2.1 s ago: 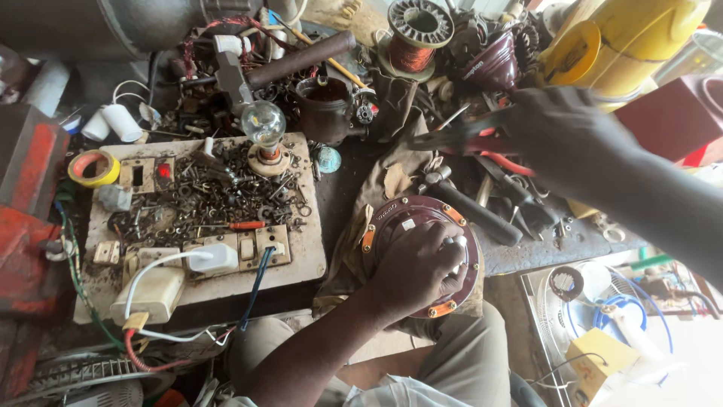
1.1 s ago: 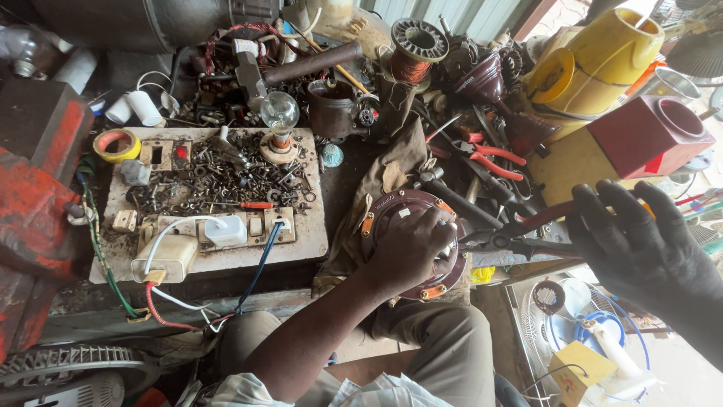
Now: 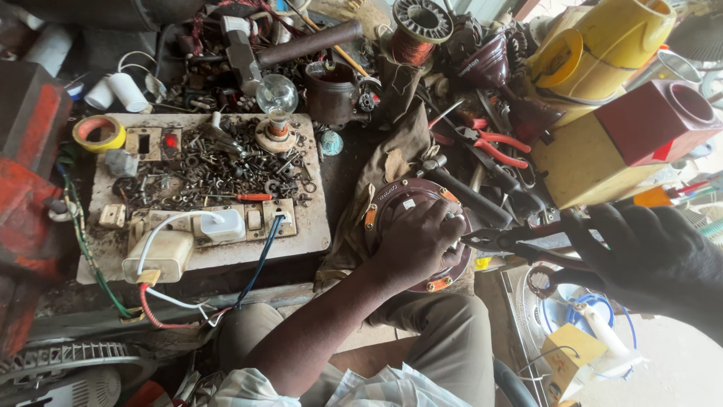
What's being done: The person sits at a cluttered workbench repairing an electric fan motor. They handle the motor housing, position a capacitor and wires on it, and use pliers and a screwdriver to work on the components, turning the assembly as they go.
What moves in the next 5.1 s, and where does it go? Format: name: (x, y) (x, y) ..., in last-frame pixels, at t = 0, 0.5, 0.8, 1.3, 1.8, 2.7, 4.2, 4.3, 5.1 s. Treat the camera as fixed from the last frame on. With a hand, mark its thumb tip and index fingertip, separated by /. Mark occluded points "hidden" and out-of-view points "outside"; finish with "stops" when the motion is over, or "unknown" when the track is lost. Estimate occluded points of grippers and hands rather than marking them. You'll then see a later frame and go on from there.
combination pliers with red and black handles: (529, 243) (526, 283) (502, 295) (530, 303) (522, 278) (515, 269) (480, 312) (477, 313) (515, 299)
round maroon fan motor housing: (418, 235) (410, 230) (415, 222) (428, 234) (429, 243) (425, 243) (449, 229) (451, 232) (453, 254)
left hand: (459, 252)/(456, 229) (453, 251)/(450, 230) (454, 246)/(453, 221) (463, 245)/(464, 225) (466, 252)/(467, 229) (463, 258)/(463, 231) (466, 266)/(479, 235) (467, 267)/(481, 237) (475, 267)/(479, 247)
right hand: (564, 273)/(566, 213) (567, 292)/(558, 301) (557, 304)/(522, 313) (543, 347)/(539, 320) (540, 312)/(552, 266) (536, 297)/(550, 257) (521, 325)/(471, 334) (528, 349)/(476, 344) (523, 334)/(538, 289)

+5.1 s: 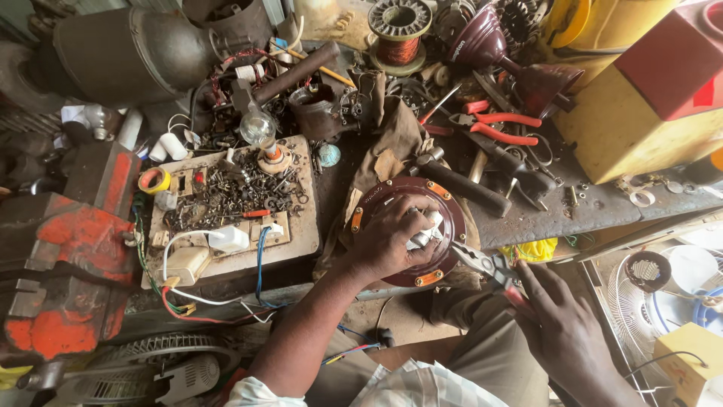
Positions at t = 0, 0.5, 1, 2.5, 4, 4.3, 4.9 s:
combination pliers with red and black handles: (500, 275) (483, 265) (480, 262) (476, 281) (497, 321) (495, 323) (490, 326)
round maroon fan motor housing: (409, 232) (404, 230) (399, 229) (423, 216) (417, 231) (416, 235) (416, 228)
right hand: (512, 312)/(524, 262) (500, 299)/(507, 249) (499, 310)/(503, 251) (513, 299)/(479, 299) (503, 356)/(499, 342) (497, 361)/(494, 353) (497, 363)/(489, 348)

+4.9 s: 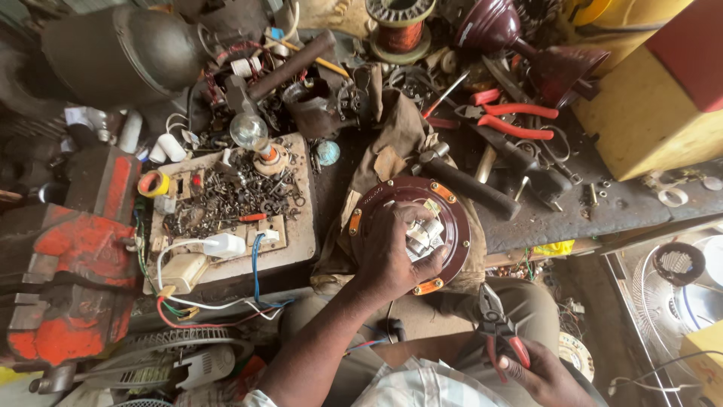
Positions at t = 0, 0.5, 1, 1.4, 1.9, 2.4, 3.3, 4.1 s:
combination pliers with red and black handles: (497, 328) (490, 328) (489, 328) (522, 310) (584, 284) (521, 153) (477, 159) (477, 159)
left hand: (444, 249)/(426, 215) (437, 241)/(422, 201) (437, 242)/(421, 195) (425, 256)/(406, 211) (380, 240)/(391, 210) (396, 260)/(389, 218) (372, 229)/(389, 208) (423, 262)/(431, 245)
right hand: (503, 366)/(496, 349) (498, 363)/(493, 349) (498, 364)/(490, 349) (520, 351)/(523, 317) (565, 315)/(582, 285) (528, 192)/(548, 157) (436, 252)/(435, 237) (436, 254)/(439, 245)

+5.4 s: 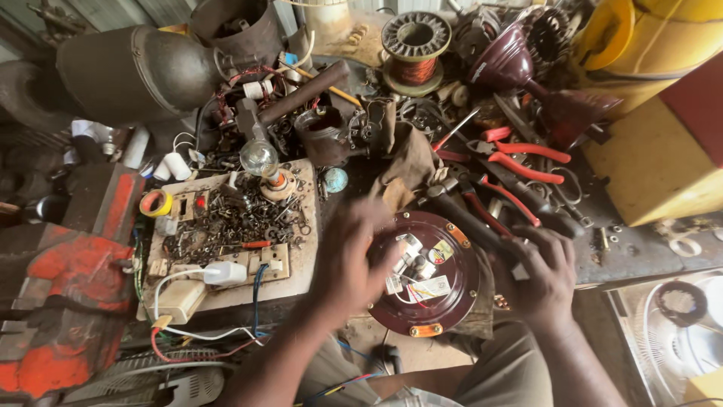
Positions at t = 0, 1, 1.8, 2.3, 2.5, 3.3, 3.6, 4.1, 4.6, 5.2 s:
brown cloth rag: (404, 175) (394, 186) (383, 203) (385, 203) (385, 201) (393, 181) (379, 261) (359, 243) (353, 185) (349, 190)
green-handled screwdriver: hidden (401, 171) (394, 168) (392, 165) (391, 162) (427, 227) outside (483, 387) outside (466, 365)
left hand: (400, 248)/(386, 219) (407, 186)/(391, 201) (394, 183)/(391, 165) (390, 178)/(379, 163) (387, 174)/(378, 163) (415, 236)/(398, 219) outside/(442, 393) (373, 315)/(357, 271) (306, 158)/(287, 118) (415, 324)/(420, 309)
right hand: (497, 251)/(508, 234) (485, 243)/(500, 213) (489, 255)/(509, 228) (489, 253)/(507, 226) (489, 254)/(507, 227) (500, 263)/(523, 234) outside/(467, 392) (531, 403)/(533, 368) (602, 403)/(593, 373) (461, 364)/(462, 347)

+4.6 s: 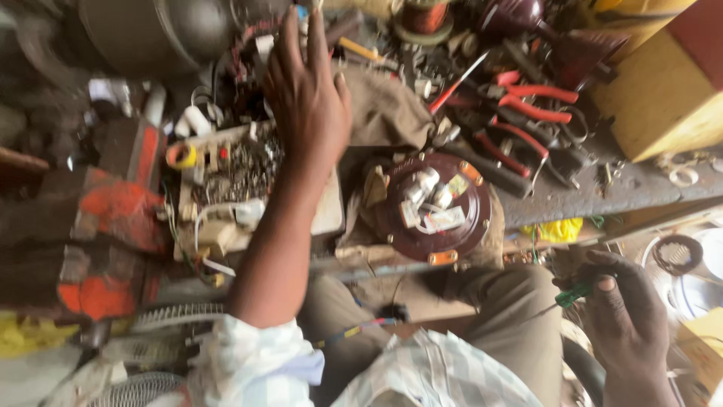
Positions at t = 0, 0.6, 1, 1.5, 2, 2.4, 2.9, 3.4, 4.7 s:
brown cloth rag: (382, 111) (369, 124) stops
green-handled screwdriver: (567, 297) (487, 264) (489, 250) hidden hidden hidden hidden (471, 219) (532, 251)
left hand: (344, 77)/(330, 34) (445, 221)/(449, 210) (452, 217)/(445, 210) (449, 216)/(447, 208) (447, 218)/(448, 207) (437, 230)/(439, 219) (445, 230)/(444, 219) (444, 224)/(442, 215) (438, 218)/(434, 211)
right hand: (606, 287)/(599, 266) (481, 267)/(483, 252) (467, 248)/(470, 235) (467, 227)/(467, 210) (472, 233)/(458, 212) (462, 237)/(449, 221) (457, 230)/(453, 219) (460, 225)/(449, 208) (532, 246)/(543, 229)

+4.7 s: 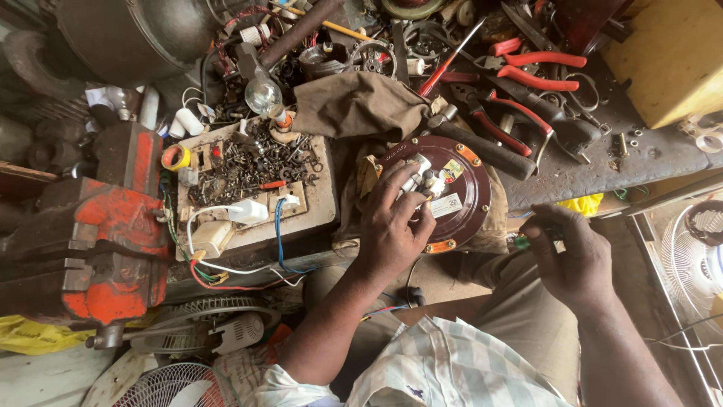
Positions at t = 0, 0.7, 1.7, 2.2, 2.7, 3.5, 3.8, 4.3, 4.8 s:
round maroon fan motor housing: (433, 193) (444, 193) (459, 192) (458, 192) (457, 192) (447, 196) (442, 197) (436, 197) (431, 196)
green-handled screwdriver: (531, 235) (551, 251) (545, 240) (491, 231) (482, 229) (493, 227) (491, 225) stops
left hand: (427, 206)/(422, 199) (431, 201)/(426, 197) (440, 197)/(435, 198) (439, 199)/(435, 199) (437, 199)/(432, 198) (432, 200)/(426, 200) stops
right hand: (532, 229)/(543, 210) (549, 268)/(567, 258) (546, 253)/(543, 234) (488, 246)/(487, 226) (478, 241)/(478, 221) (486, 235)/(497, 224) (486, 236)/(494, 220) (490, 227)/(502, 197) (496, 222)/(510, 192)

